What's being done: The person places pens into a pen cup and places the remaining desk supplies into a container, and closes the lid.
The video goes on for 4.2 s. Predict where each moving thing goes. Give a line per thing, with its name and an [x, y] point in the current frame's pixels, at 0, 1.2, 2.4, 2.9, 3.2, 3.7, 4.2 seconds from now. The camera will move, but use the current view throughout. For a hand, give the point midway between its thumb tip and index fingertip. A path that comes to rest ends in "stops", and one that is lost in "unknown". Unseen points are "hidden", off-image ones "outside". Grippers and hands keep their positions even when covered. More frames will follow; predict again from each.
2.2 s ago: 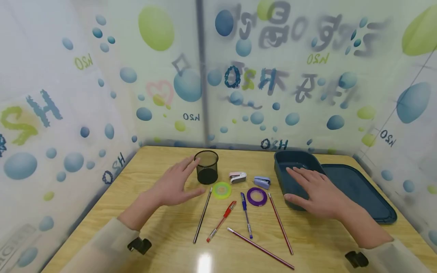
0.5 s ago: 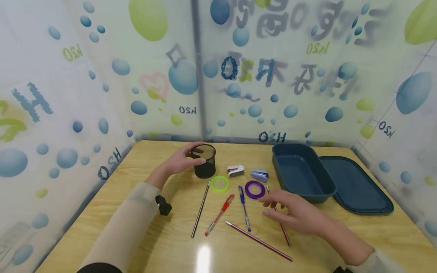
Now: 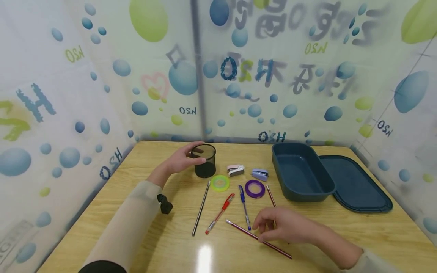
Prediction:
red striped pencil: [259, 239] [256, 242] [253, 235] [245, 196] [241, 177] [233, 152] [227, 138]
right hand: [253, 235] [247, 244] [245, 231] [239, 191] [236, 169] [229, 150] [224, 136]

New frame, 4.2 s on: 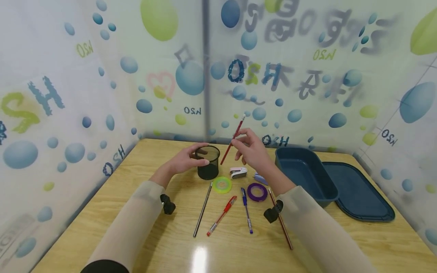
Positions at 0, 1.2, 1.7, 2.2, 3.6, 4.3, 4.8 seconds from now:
red striped pencil: [233, 140] [223, 148] [216, 156] stops
red striped pencil: [281, 218] [281, 218] [281, 218] [281, 218] [281, 218] [289, 222] [302, 230]
right hand: [230, 137] [220, 147] [221, 151] [234, 156] [280, 222] [279, 223] [290, 229]

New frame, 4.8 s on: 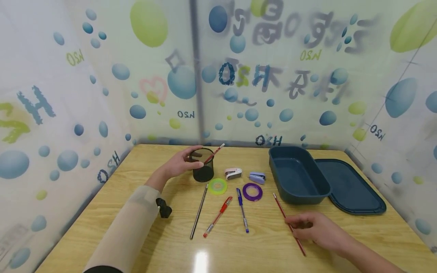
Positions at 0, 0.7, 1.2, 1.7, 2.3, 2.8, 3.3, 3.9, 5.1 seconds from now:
red striped pencil: [289, 224] [289, 230] [285, 234] [283, 235] [282, 236] [282, 235] [282, 233] [268, 213] [228, 145]
right hand: [285, 226] [285, 234] [281, 236] [275, 233] [262, 228] [262, 228] [262, 225] [252, 199] [227, 142]

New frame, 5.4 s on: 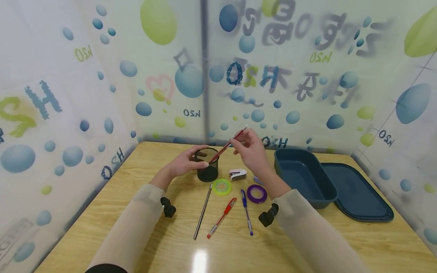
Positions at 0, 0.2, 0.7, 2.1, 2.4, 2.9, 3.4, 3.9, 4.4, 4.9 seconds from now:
red striped pencil: [229, 143] [227, 147] [218, 156] stops
red gel pen: [222, 218] [222, 218] [222, 218] [222, 218] [222, 218] [222, 217] [223, 209] [218, 196] [224, 180] [226, 157]
right hand: [231, 140] [227, 142] [232, 146] [228, 202] [227, 207] [225, 207] [227, 200] [229, 190] [234, 173] [235, 148]

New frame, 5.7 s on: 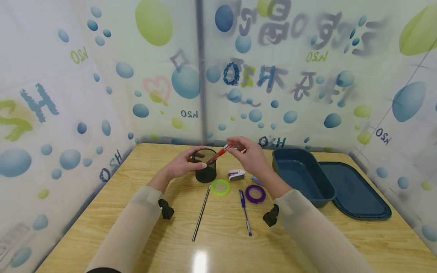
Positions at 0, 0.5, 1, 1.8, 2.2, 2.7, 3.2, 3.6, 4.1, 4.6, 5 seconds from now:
red gel pen: [216, 156] [212, 161] stops
blue gel pen: [245, 212] [245, 212] [245, 212] [245, 212] [246, 213] [241, 215] [236, 217] [233, 216] [233, 213] [237, 199] [236, 183]
right hand: [224, 145] [223, 145] [229, 150] [238, 193] [238, 198] [235, 201] [233, 202] [235, 204] [237, 198] [242, 185] [239, 168]

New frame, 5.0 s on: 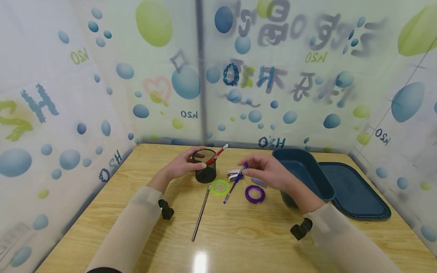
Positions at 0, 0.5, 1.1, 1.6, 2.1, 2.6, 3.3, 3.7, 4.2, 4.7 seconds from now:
blue gel pen: [236, 183] [226, 154] [216, 157] [210, 163] stops
black striped pencil: [201, 213] [201, 213] [201, 213] [201, 213] [201, 213] [201, 213] [201, 213] [199, 215] [188, 229] [194, 226]
right hand: [238, 168] [234, 144] [223, 143] [227, 148] [225, 166] [207, 192] [202, 201] [198, 206] [194, 216] [208, 212]

